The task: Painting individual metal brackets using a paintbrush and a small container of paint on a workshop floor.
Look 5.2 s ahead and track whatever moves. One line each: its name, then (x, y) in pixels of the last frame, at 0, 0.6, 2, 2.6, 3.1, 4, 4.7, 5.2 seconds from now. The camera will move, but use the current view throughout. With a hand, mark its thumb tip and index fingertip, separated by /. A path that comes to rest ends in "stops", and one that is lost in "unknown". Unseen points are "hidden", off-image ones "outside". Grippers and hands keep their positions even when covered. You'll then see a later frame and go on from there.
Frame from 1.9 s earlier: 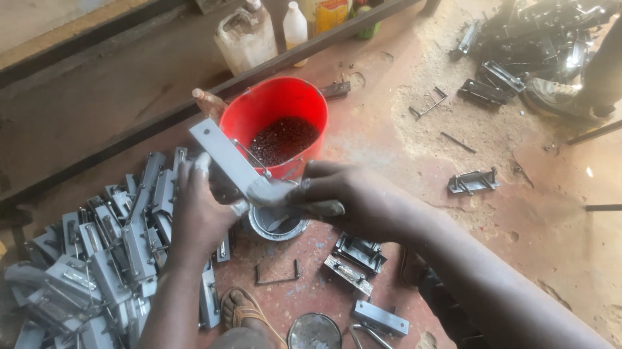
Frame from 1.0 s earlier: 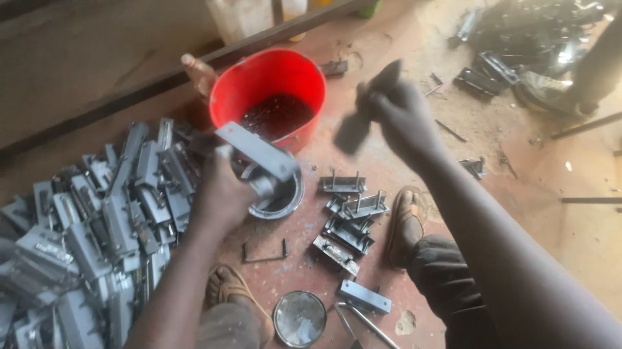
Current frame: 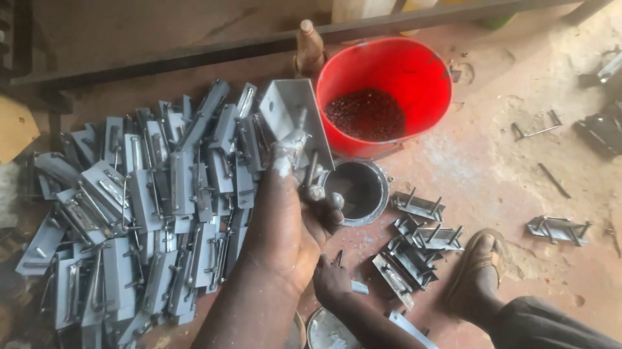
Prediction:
paint-covered paintbrush: (352, 285) (447, 214) (491, 226) (447, 236) (433, 222) hidden hidden hidden
grey painted angle bracket: (296, 121) (373, 151) (424, 184) (438, 184) (415, 195) (190, 254) outside hidden
dark steel U-bolt: (338, 260) hidden (467, 170) (438, 171) (417, 188) (194, 251) outside hidden
left hand: (288, 137)/(317, 156) (386, 197)/(338, 134) (405, 229)/(403, 170) (421, 244)/(419, 177) (397, 223)/(395, 198) (160, 285)/(161, 281) outside (211, 198)/(200, 253)
right hand: (322, 274)/(317, 271) (464, 234)/(456, 233) (473, 195)/(458, 179) (446, 224)/(439, 202) (428, 214)/(432, 200) (400, 248)/(400, 233) (395, 272)/(374, 267) (397, 255)/(401, 268)

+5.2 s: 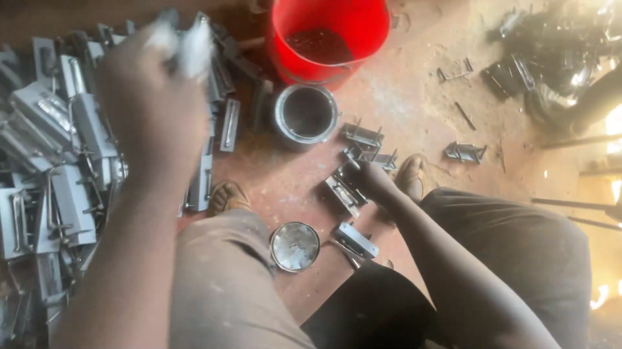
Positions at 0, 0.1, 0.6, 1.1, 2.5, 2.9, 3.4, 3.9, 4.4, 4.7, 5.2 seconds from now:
paint-covered paintbrush: hidden hidden hidden hidden (442, 129) (441, 133) (440, 138) (440, 143) (433, 143) (430, 144) (420, 142)
bare steel angle bracket: (341, 196) (341, 196) (333, 187) (389, 126) (361, 109) (365, 110) (364, 105) stops
left hand: (190, 50)/(186, 91) (304, 21)/(303, 60) (361, 105)/(352, 106) (372, 94)/(360, 95) (385, 46)/(369, 69) (388, 43)/(355, 51) (387, 40)/(355, 52) (381, 42)/(350, 50) (389, 41)/(352, 48) (383, 44)/(351, 49) (383, 43)/(355, 57)
right hand: (345, 163)/(349, 176) (351, 165)/(357, 178) (345, 194)/(344, 195) (392, 142)/(389, 152) (414, 74)/(404, 84) (410, 75)/(400, 68) (399, 81)/(395, 68) (395, 87)/(387, 78) (397, 71)/(384, 86) (399, 67)/(384, 86) (388, 87)/(388, 81)

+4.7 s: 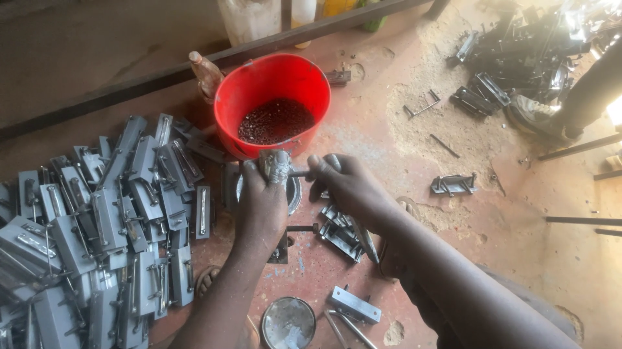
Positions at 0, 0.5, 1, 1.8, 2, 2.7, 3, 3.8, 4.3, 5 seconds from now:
paint-covered paintbrush: (362, 231) (355, 227) (359, 222) (351, 219) (352, 220) (347, 221) (345, 221) (346, 225) (325, 184) hidden
bare steel angle bracket: (277, 207) (279, 207) (281, 213) (287, 213) (287, 214) (284, 214) (284, 214) (281, 214) (266, 211) (249, 194)
steel U-bolt: (298, 174) (299, 174) (305, 182) (315, 185) (317, 185) (313, 184) (312, 185) (308, 182) (271, 215) (254, 201)
left hand: (278, 151)/(262, 151) (278, 151)/(268, 157) (285, 147)/(287, 165) (293, 153)/(307, 177) (296, 155)/(308, 178) (292, 150)/(300, 179) (294, 150)/(300, 178) (288, 149)/(293, 177) (271, 149)/(260, 160) (236, 155)/(217, 153)
right hand: (307, 163)/(307, 176) (308, 179)/(310, 170) (321, 167)/(309, 158) (317, 159)/(315, 164) (319, 157)/(317, 168) (313, 166)/(308, 164) (313, 166)/(310, 165) (319, 174)/(318, 174) (323, 133)/(326, 116) (290, 195)/(290, 189)

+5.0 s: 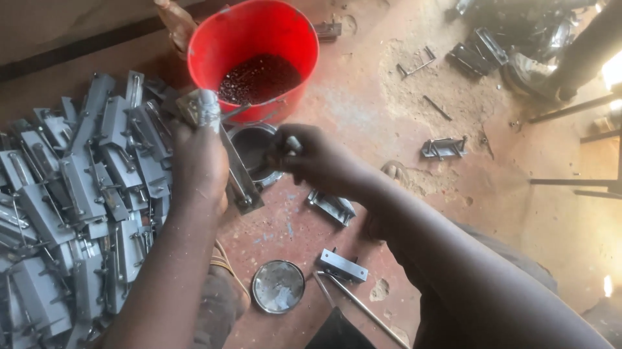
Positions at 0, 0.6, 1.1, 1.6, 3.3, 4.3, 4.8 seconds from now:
paint-covered paintbrush: hidden hidden (327, 208) (313, 206) hidden hidden hidden
bare steel angle bracket: (225, 157) (222, 150) (222, 148) (205, 147) (210, 148) (217, 149) (213, 145)
steel U-bolt: (231, 165) (229, 162) (230, 157) (211, 164) (214, 168) (220, 167) (219, 160)
left hand: (206, 111)/(185, 111) (197, 104)/(181, 108) (192, 101)/(186, 114) (153, 95)/(177, 109) (165, 86)/(196, 89) (176, 87)/(207, 94) (159, 91)/(199, 107)
right hand: (270, 157)/(271, 152) (264, 152)/(269, 143) (261, 141)/(272, 164) (259, 160)/(259, 159) outside outside/(81, 75) (288, 117)/(291, 124)

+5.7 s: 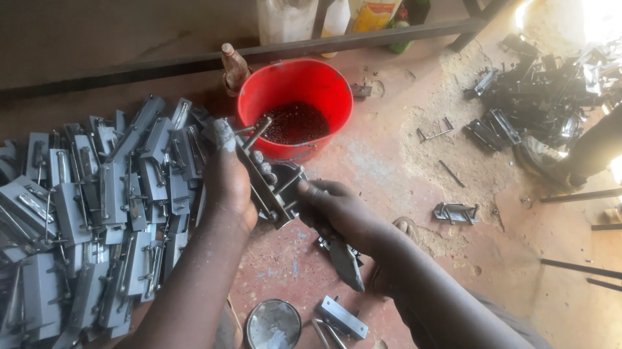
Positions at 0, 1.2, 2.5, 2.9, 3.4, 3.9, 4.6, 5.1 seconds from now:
paint-covered paintbrush: (342, 257) (351, 225) (338, 231) (351, 218) (315, 211) (360, 253) (353, 174) (340, 282)
bare steel angle bracket: (255, 176) (293, 206) (291, 167) (270, 170) (302, 166) (255, 145) (236, 145) (271, 165)
steel U-bolt: (257, 194) (291, 214) (335, 170) (338, 151) (319, 174) (329, 190) (341, 120) (309, 249)
left hand: (224, 114)/(250, 133) (302, 141)/(306, 159) (288, 155)/(280, 154) (257, 157)/(240, 149) (301, 182)/(296, 178) (223, 140)/(226, 135) (199, 120)/(206, 110) (252, 151)/(260, 146)
right hand: (299, 184)/(290, 201) (330, 154)/(325, 165) (332, 171)/(327, 171) (334, 150)/(336, 172) (300, 197)/(310, 196) (318, 201)/(318, 208) (328, 125)/(331, 132) (309, 238)/(314, 249)

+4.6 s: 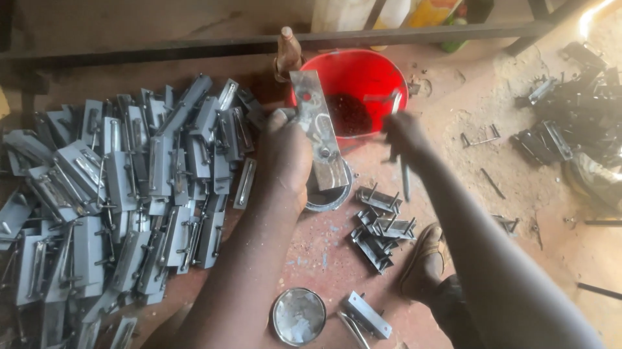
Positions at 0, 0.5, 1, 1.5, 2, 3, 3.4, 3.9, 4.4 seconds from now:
paint-covered paintbrush: (403, 173) (376, 280) (370, 213) (365, 184) (324, 181) (379, 164) (383, 136) (378, 137) (428, 121)
bare steel angle bracket: (319, 131) (346, 156) (338, 164) (311, 143) (310, 130) (294, 136) (316, 140) (328, 144) (328, 143)
steel U-bolt: (395, 116) (343, 243) (325, 250) stops
left hand: (293, 102)/(290, 92) (333, 139)/(334, 134) (343, 162)/(351, 178) (310, 159)/(312, 171) (299, 153)/(302, 152) (271, 140)/(266, 129) (306, 135)/(304, 132) (324, 139)/(329, 142) (309, 134)/(312, 138)
right hand: (384, 120)/(384, 128) (347, 232)/(352, 244) (396, 170)/(392, 186) (397, 169)/(380, 188) (315, 175)/(317, 175) (409, 147)/(392, 153) (412, 123)/(402, 128) (412, 116)/(401, 124) (454, 107)/(443, 112)

